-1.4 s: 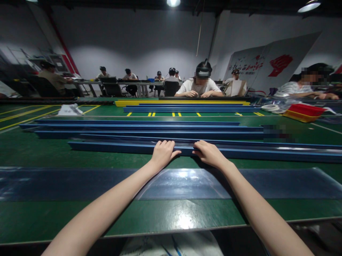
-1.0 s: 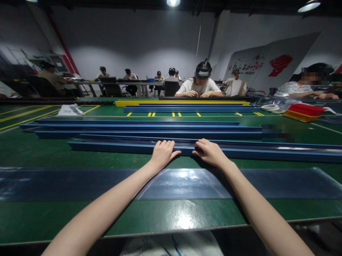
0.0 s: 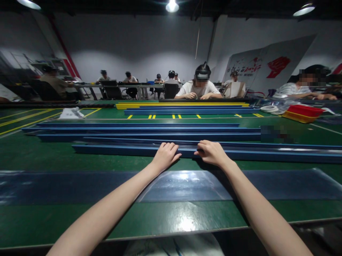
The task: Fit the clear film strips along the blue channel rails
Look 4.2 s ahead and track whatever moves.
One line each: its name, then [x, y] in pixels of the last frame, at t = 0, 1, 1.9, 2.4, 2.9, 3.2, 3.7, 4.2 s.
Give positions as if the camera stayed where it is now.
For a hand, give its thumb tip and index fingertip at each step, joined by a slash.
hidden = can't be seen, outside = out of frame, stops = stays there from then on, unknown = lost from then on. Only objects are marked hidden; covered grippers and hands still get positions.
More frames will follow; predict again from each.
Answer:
long blue channel rail: [221, 152] [228, 153] [231, 154] [237, 153] [237, 153] [237, 154] [243, 154] [245, 153]
right hand: [196, 152]/[200, 153] [189, 152]/[194, 152] [195, 151]/[200, 153] [199, 151]/[205, 153] [192, 152]/[197, 153] [193, 151]/[198, 152] [199, 151]/[204, 153] [200, 151]/[204, 153]

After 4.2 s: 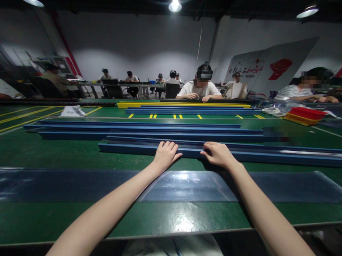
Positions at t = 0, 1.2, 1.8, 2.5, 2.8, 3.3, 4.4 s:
right hand: [202, 152]/[206, 154] [196, 155]/[194, 149] [196, 156]/[194, 150] [195, 156]/[193, 150] [196, 155]/[194, 151] [196, 154]/[196, 153] [195, 154]/[193, 150]

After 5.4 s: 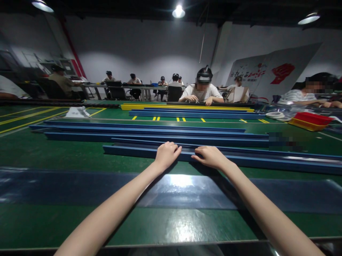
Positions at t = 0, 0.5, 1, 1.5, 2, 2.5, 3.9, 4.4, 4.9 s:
long blue channel rail: [253, 160] [252, 160] [255, 161] [268, 162] [268, 163] [267, 162] [272, 163] [269, 161] [267, 163]
left hand: [181, 147]/[176, 153] [174, 155]/[170, 153] [173, 157]/[169, 154] [174, 158]/[170, 156] [175, 159]/[174, 153] [174, 159]/[173, 154] [173, 159]/[171, 154] [171, 158]/[168, 154] [164, 154]/[161, 153]
right hand: [192, 156]/[197, 158] [186, 156]/[190, 156] [190, 156]/[194, 158] [201, 157]/[206, 159] [192, 161]/[193, 157] [189, 158]/[192, 159] stops

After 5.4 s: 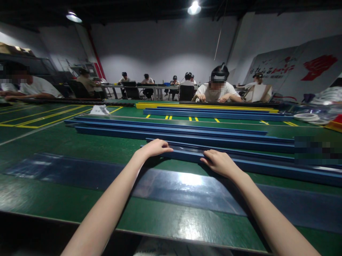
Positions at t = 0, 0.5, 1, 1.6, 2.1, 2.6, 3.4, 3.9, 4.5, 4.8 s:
long blue channel rail: [296, 170] [294, 170] [293, 169] [290, 169] [290, 169] [290, 169] [279, 167] [295, 170] [303, 170] [290, 168]
left hand: [174, 150]/[170, 152] [169, 155]/[164, 151] [168, 154]/[162, 151] [168, 154]/[162, 152] [161, 152]/[156, 151] [156, 153]/[150, 151] [152, 154]/[149, 151] [183, 159]/[180, 155] [202, 162]/[200, 157] [196, 160]/[193, 155]
right hand: [202, 159]/[206, 160] [202, 159]/[205, 160] [202, 159]/[205, 160] [201, 159]/[205, 160] [202, 159]/[205, 160] [201, 159]/[204, 159] [191, 156]/[190, 155] [207, 158]/[208, 159] [220, 159]/[219, 161] [210, 157]/[209, 159]

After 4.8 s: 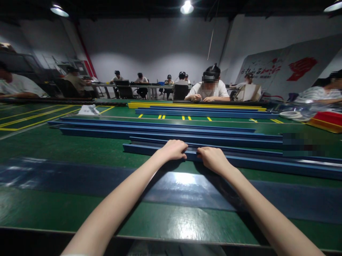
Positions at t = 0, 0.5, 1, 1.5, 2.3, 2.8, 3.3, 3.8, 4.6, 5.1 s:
long blue channel rail: [273, 163] [255, 163] [238, 160] [219, 158] [199, 155] [188, 153] [172, 150] [161, 146] [163, 145] [164, 143]
left hand: [187, 159]/[184, 154] [166, 155]/[164, 153] [177, 157]/[177, 152] [162, 152]/[162, 151] [175, 153]/[175, 151] [163, 151]/[166, 150] [176, 150]/[179, 149] [166, 146]/[168, 146] [182, 139]/[179, 139] [170, 135]/[167, 136]
right hand: [200, 155]/[200, 157] [203, 157]/[205, 157] [192, 154]/[193, 155] [199, 157]/[198, 155] [190, 154]/[191, 153] [208, 155]/[210, 156] [199, 152]/[199, 152] [204, 149]/[206, 150] [217, 147]/[219, 149] [210, 146]/[212, 146]

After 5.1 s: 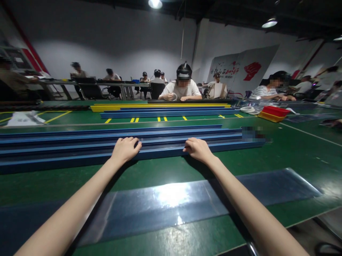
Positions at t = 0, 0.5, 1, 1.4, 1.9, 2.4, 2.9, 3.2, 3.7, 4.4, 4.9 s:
long blue channel rail: [135, 153] [135, 149] [134, 142] stops
long blue channel rail: [111, 133] [111, 133] [111, 133] [111, 133] [111, 133] [111, 133] [112, 131] [115, 128] [96, 122] [80, 158] [86, 165]
left hand: [140, 143]/[139, 144] [138, 141]/[138, 141] [136, 136]/[136, 135] [136, 135]/[136, 136] [142, 130]/[139, 132] [152, 129]/[153, 121] [156, 131]/[154, 123] [153, 126]/[151, 116] [153, 127]/[150, 115] [144, 160]/[145, 143] [146, 168]/[145, 150]
right hand: [183, 149]/[186, 148] [176, 136]/[180, 138] [171, 133]/[175, 134] [173, 135]/[176, 135] [174, 130]/[177, 133] [168, 127]/[168, 122] [168, 130]/[169, 123] [164, 121]/[170, 115] [170, 123]/[177, 114] [165, 154]/[176, 141] [166, 163]/[175, 150]

